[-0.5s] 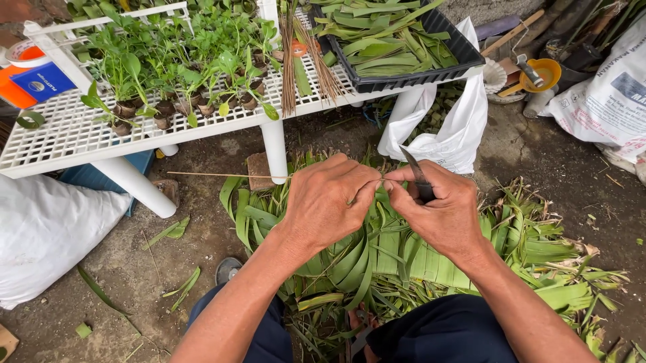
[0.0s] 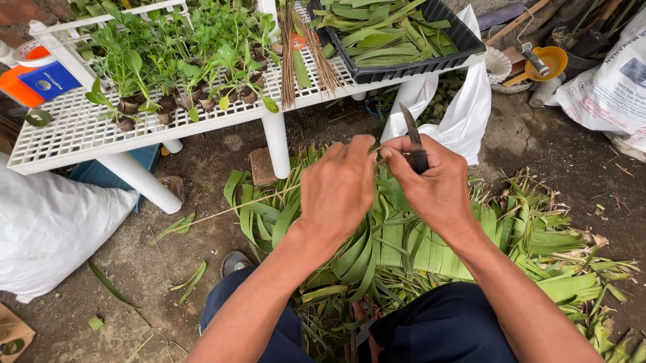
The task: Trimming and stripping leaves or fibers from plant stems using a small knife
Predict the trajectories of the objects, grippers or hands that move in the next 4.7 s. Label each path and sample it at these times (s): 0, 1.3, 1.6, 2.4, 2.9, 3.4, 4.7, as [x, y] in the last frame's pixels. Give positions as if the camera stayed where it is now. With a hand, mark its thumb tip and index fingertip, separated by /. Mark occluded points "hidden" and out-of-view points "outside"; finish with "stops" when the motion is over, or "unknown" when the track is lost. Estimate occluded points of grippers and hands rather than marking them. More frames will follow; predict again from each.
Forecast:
small black-handled knife: [416, 144] [405, 170] [400, 143] [389, 162] [399, 170] [393, 177] [393, 179]
thin tan stick: [266, 197] hidden hidden [371, 167] [379, 173] [279, 161] [278, 162]
left hand: [360, 155]/[368, 152] [228, 93]/[227, 86] [333, 134]/[334, 124] [362, 175]/[361, 170] [371, 181]/[372, 173] [371, 183]/[375, 175] [374, 185]/[378, 179]
right hand: [386, 153]/[384, 154] [405, 183]/[385, 175] [408, 167]/[375, 153] [393, 189]/[384, 161] [402, 193]/[398, 171] [395, 198]/[396, 173] [397, 198]/[402, 175]

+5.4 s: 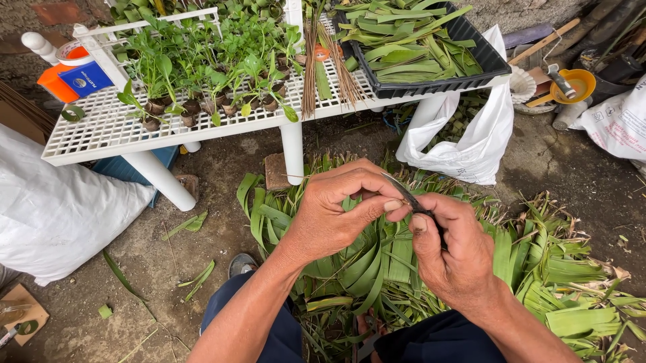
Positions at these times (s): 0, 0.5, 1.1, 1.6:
small black-handled knife: [412, 200] [411, 206] [406, 213] [415, 206]

